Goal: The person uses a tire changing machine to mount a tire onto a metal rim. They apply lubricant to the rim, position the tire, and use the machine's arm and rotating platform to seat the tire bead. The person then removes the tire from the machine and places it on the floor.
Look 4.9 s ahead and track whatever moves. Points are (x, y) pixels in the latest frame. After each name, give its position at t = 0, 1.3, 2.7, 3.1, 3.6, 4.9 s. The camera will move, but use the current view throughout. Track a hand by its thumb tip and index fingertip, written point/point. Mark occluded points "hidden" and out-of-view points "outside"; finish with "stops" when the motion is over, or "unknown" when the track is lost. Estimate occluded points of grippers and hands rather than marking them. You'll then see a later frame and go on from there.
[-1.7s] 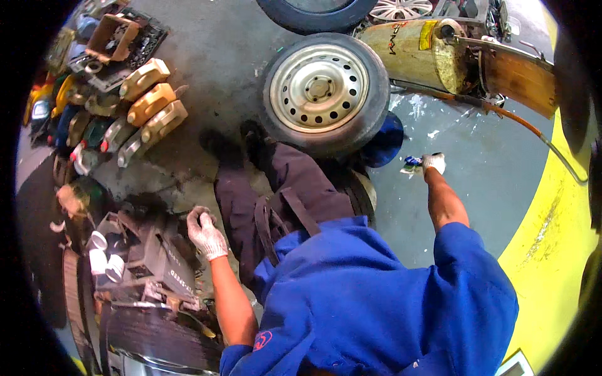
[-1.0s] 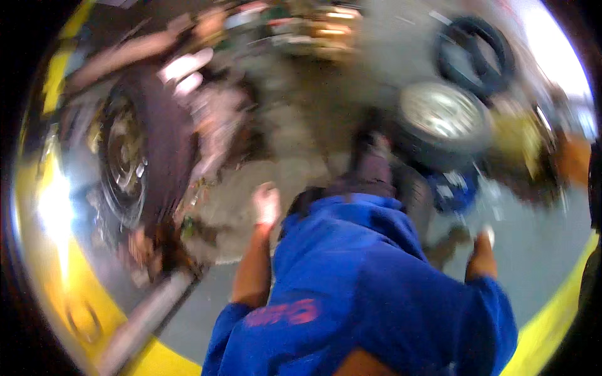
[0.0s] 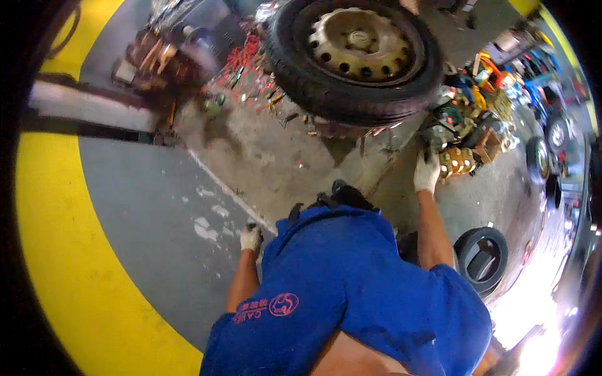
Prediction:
black tire on a dull steel rim: (356, 55) (353, 45) (350, 48) (337, 48) (333, 33) outside
left hand: (257, 228)/(256, 225) (239, 174)/(241, 172) (288, 62)/(297, 55) (285, 71)/(303, 66) (264, 138)/(269, 137) (289, 145)/(295, 148)
right hand: (421, 154)/(424, 151) (322, 93)/(332, 81) (343, 97)/(346, 88) (336, 87)/(334, 83) (305, 3)/(322, 5) outside

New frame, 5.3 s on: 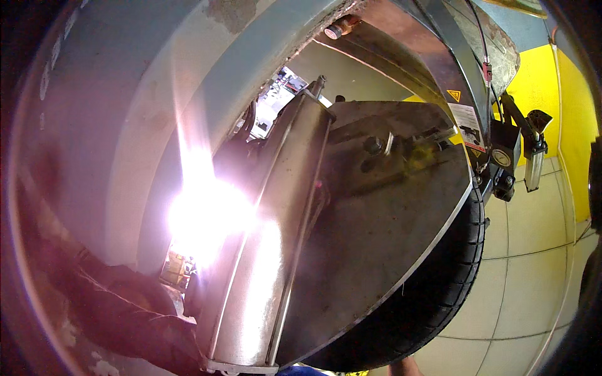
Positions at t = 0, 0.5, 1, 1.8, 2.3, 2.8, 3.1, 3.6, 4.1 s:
black tire on a dull steel rim: (428, 291) (369, 245) (404, 254) (365, 229) (355, 227) (357, 221) (331, 221) (335, 220) (343, 225)
right hand: (425, 304)/(411, 293) (396, 297)/(380, 284) (429, 313)/(437, 299) (438, 345)/(437, 341) (489, 296)/(488, 283) (487, 264)/(485, 260) (506, 288)/(507, 288) (502, 258)/(496, 262) (407, 319)/(400, 319)

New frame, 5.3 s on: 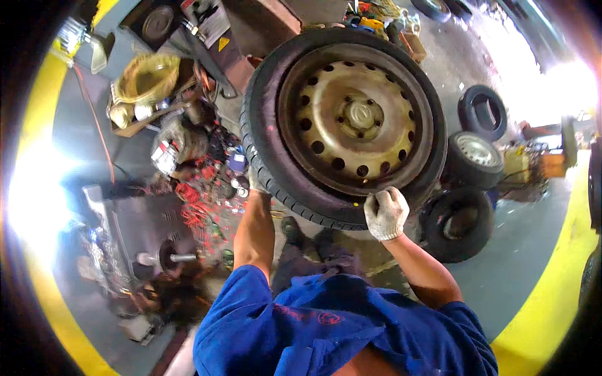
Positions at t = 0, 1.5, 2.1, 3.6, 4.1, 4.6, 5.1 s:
black tire on a dull steel rim: (348, 124) (343, 125) (345, 125) (328, 142) (331, 133) hidden hidden
left hand: (253, 154)/(267, 145) (139, 285)/(141, 282) (119, 270)/(120, 274) (210, 211)/(207, 209) (244, 215)/(241, 215) (271, 177)/(261, 180) (258, 172)/(252, 172)
right hand: (373, 196)/(378, 199) (386, 173)/(397, 174) (359, 195)/(380, 187) (354, 182)/(360, 177) (362, 168)/(367, 169) (397, 173)/(402, 174) (387, 171)/(393, 172)

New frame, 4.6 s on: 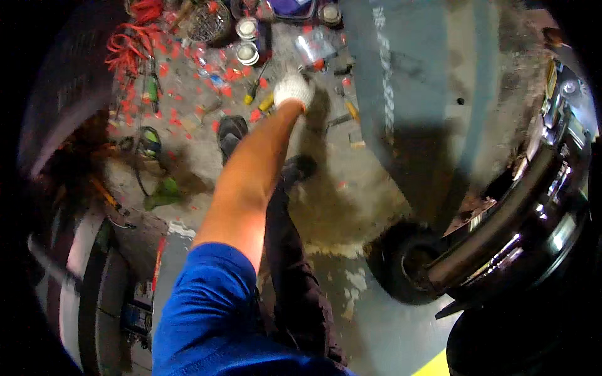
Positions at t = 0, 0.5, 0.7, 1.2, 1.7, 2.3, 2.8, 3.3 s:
black tire on a dull steel rim: hidden hidden hidden (541, 274) (546, 334) (541, 334) (524, 365) (518, 368)
clear plastic tub of red tire patches: (317, 46) (311, 47) (297, 41) (304, 54) (304, 54) hidden hidden hidden
left hand: (313, 82)/(290, 69) (294, 52)/(282, 43) (276, 39)/(268, 46) (220, 126)/(207, 121) unknown
right hand: (501, 340)/(499, 337) (503, 339)/(501, 336) (502, 340)/(500, 336) (489, 356)/(489, 351) (493, 362)/(492, 360) (475, 375)/outside outside outside

